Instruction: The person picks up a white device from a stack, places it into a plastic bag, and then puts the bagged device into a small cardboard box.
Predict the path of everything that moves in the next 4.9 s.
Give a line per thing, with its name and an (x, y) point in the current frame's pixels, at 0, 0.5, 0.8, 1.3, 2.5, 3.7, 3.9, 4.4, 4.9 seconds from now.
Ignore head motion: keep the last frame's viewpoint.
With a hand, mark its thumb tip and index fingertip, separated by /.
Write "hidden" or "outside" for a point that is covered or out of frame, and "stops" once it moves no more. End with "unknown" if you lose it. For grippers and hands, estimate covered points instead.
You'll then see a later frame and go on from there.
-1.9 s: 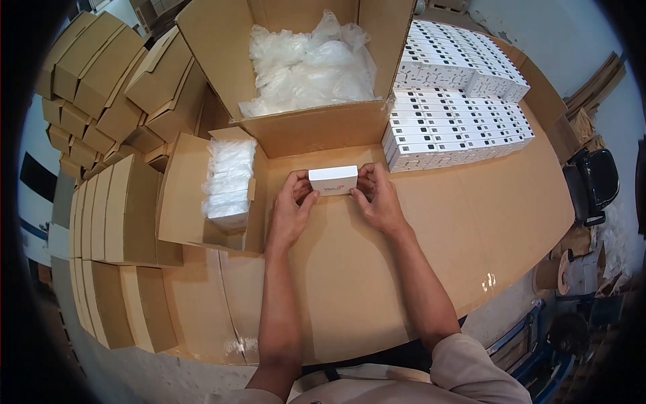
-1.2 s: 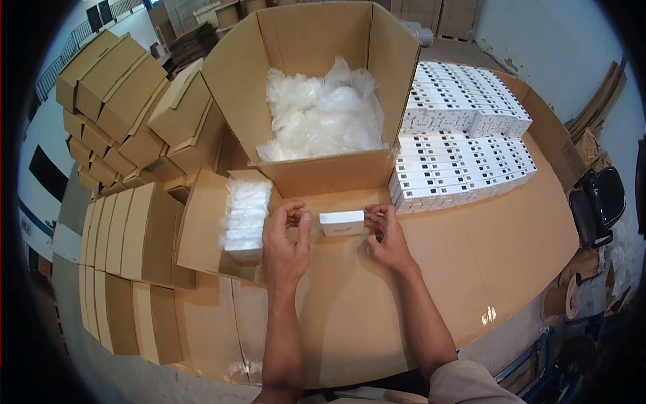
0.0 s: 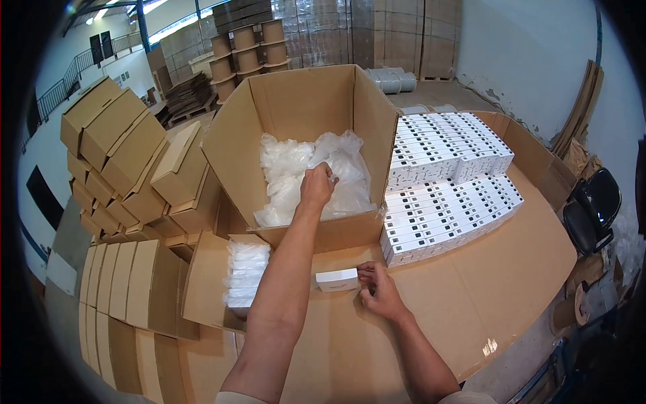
clear plastic bag: (334, 167) (328, 156) (319, 140) (323, 158) (345, 301) (332, 303) (335, 307) (347, 310) (339, 308)
left hand: (337, 179)/(328, 176) (325, 154)/(309, 151) (319, 150)/(317, 156) (310, 143)/(304, 143) (342, 302)/(332, 295) (310, 293)/(316, 301) (307, 294)/(314, 304) (318, 296)/(324, 305) (308, 294)/(314, 297)
right hand: (364, 287)/(363, 268) (364, 287)/(362, 268) (364, 288)/(362, 269) (363, 287)/(363, 269) (357, 317)/(361, 305) (344, 313)/(356, 312) (345, 308)/(354, 307) (365, 294)/(366, 294) (358, 296)/(361, 304)

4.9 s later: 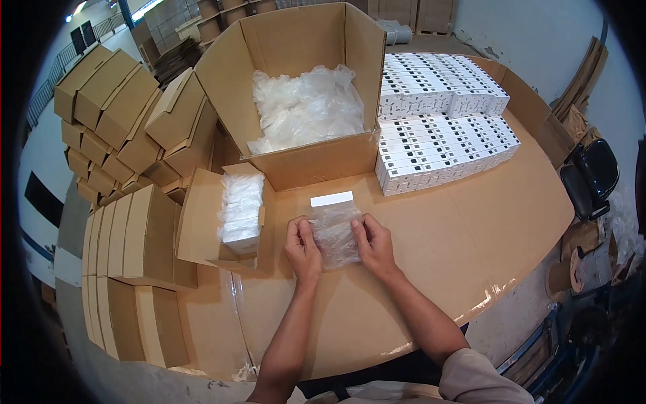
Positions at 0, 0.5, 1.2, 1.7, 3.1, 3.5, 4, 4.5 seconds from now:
white square device with logo: (332, 204) (332, 204) (332, 204) (332, 204) (332, 204) (331, 203) (361, 172) (344, 190)
left hand: (302, 220)/(309, 224) (307, 220)/(312, 233) (328, 223)/(323, 225) (343, 236)/(325, 224) (343, 247)/(330, 238) stops
right hand: (355, 221)/(358, 231) (358, 215)/(360, 227) (361, 215)/(356, 220) (352, 231)/(354, 220) (362, 194)/(359, 178) (354, 208)/(347, 193) (381, 186)/(392, 177) (368, 197)/(379, 189)

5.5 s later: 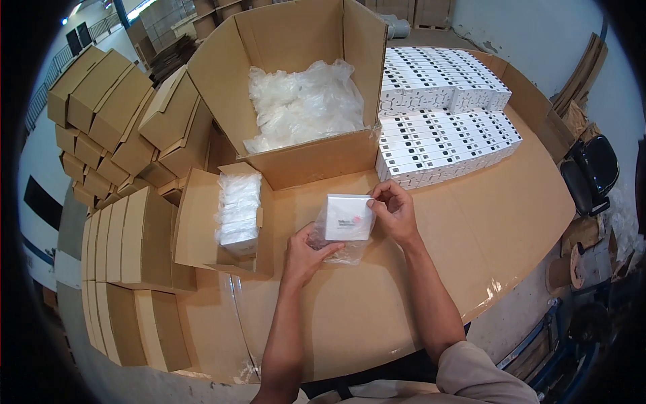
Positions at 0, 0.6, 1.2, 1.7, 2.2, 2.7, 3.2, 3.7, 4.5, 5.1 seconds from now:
white square device with logo: (348, 217) (336, 213) (333, 214) (335, 228) stops
clear plastic bag: (342, 230) (333, 222) (332, 222) (333, 226) (333, 224) (332, 224) (332, 226) (331, 226) (331, 228) (335, 230)
left hand: (343, 244)/(333, 230) (318, 219)/(318, 217) (315, 218)/(316, 214) (319, 219)/(322, 216) (302, 219)/(309, 219) (322, 222)/(318, 213) (314, 215)/(310, 220) (314, 216)/(308, 224) (319, 218)/(304, 212) (334, 233)/(326, 220)
right hand: (367, 203)/(372, 197) (361, 206)/(369, 203) (348, 216)/(349, 195) (351, 215)/(350, 212) (350, 211)/(349, 191) (343, 226)/(340, 216) (348, 214)/(355, 219) (358, 222)/(354, 213) (348, 230)/(342, 219) (348, 231)/(345, 216)

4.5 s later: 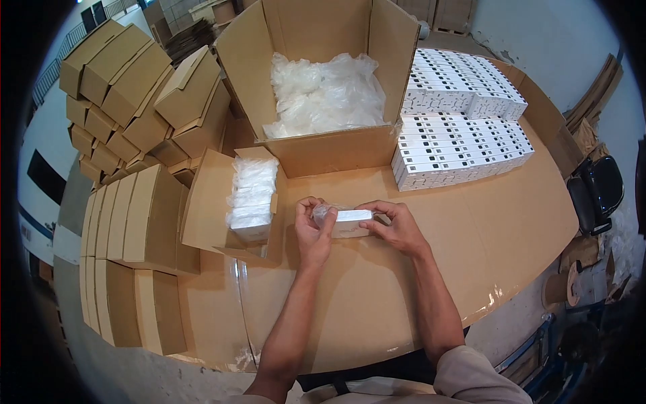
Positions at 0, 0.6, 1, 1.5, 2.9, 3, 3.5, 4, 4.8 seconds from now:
white square device with logo: (349, 222) (351, 222) (348, 222) (338, 209) (240, 229) (241, 230) (246, 237) stops
clear plastic bag: (345, 220) (350, 222) (348, 222) (332, 210) (238, 228) (239, 228) (246, 235) stops
left hand: (334, 209)/(320, 202) (349, 225)/(343, 211) (347, 226)/(335, 207) (335, 278)/(314, 249) (334, 320)/(326, 296) (335, 319)/(327, 295) (344, 304)/(330, 281) (357, 223)/(344, 201) (353, 213)/(343, 189)
right hand: (362, 223)/(357, 212) (362, 224)/(360, 209) (362, 228)/(360, 211) (359, 215)/(360, 195) (264, 237)/(257, 231) (263, 236)/(257, 231) (265, 238)/(260, 229) (433, 164)/(431, 148) (492, 117)/(491, 98)

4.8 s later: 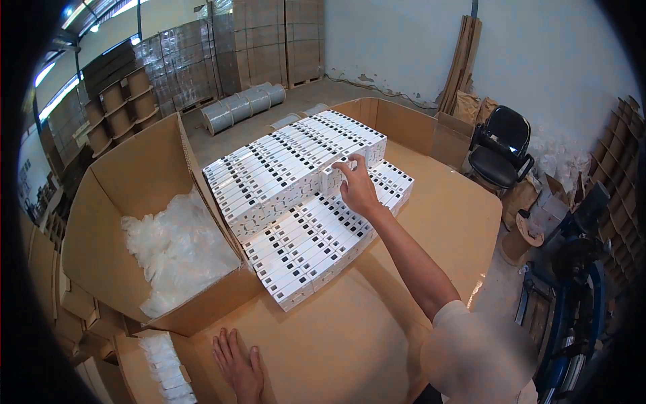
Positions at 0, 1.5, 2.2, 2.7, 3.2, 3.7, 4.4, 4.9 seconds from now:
white square device with logo: (336, 177) (284, 325) (240, 344) (244, 345) (247, 346) (244, 351) stops
clear plastic bag: hidden hidden hidden hidden hidden hidden (173, 274) (159, 266)
left hand: (254, 352)/(233, 334) (252, 362)/(237, 348) (232, 353)/(226, 346) (237, 357)/(224, 344) (240, 359)/(228, 348) (230, 364)/(208, 352) (170, 275)/(168, 269) (138, 259)/(146, 260)
right hand: (346, 184)/(336, 166) (292, 325)/(294, 308) (267, 346)/(252, 333) (268, 347)/(259, 326) (270, 347)/(259, 325) (277, 350)/(260, 320) stops

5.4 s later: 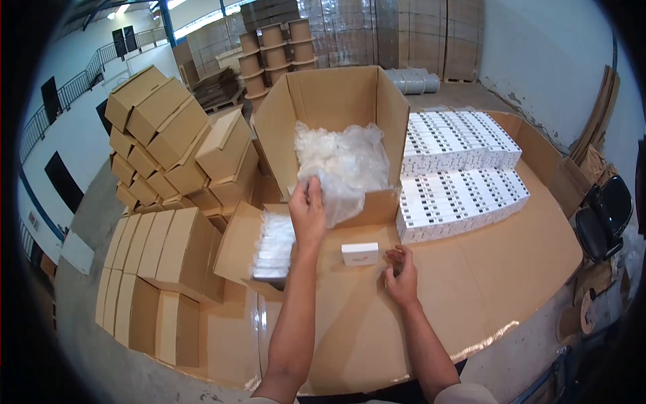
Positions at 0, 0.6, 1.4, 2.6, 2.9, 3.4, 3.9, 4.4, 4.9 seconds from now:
clear plastic bag: (332, 197) (369, 282) (353, 278) (363, 287) (362, 285) (367, 286) (369, 284) (359, 287) (356, 283)
left hand: (315, 179)/(323, 184) (357, 269)/(357, 271) (328, 264)/(336, 271) (341, 266)/(345, 271) (340, 267)/(338, 268) (374, 285)/(358, 271) (366, 284)/(355, 269) (369, 288)/(358, 274) (372, 293)/(363, 278)
right hand: (390, 267)/(397, 247) (378, 274)/(381, 276) (370, 278)/(378, 286) (382, 269)/(382, 279) (386, 267)/(386, 277) (383, 273)/(387, 265) (382, 282)/(384, 276) (362, 281)/(365, 276) (357, 278)/(359, 274)

